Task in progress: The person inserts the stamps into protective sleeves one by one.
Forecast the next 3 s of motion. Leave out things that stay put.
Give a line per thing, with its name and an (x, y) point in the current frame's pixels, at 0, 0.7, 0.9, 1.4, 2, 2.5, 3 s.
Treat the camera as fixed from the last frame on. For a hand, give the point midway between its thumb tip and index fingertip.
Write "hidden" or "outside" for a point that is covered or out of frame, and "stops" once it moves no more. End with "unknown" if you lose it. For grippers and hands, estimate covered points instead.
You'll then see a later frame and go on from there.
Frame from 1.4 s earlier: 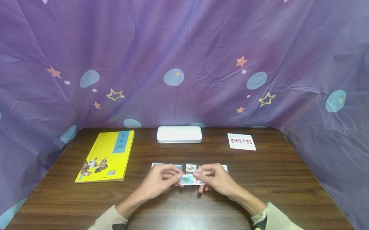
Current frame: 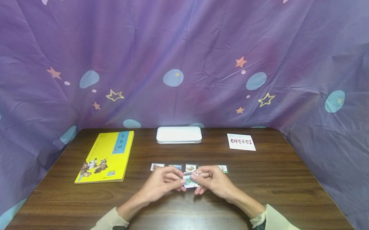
green stamp in clear sleeve: (190, 181) (188, 179) (188, 179) (188, 180) (179, 181) (153, 168) (139, 164)
left hand: (190, 179) (188, 176) (187, 176) (187, 177) (179, 176) (155, 163) (142, 159)
right hand: (196, 176) (196, 181) (196, 179) (196, 182) (192, 176) (165, 165) (151, 161)

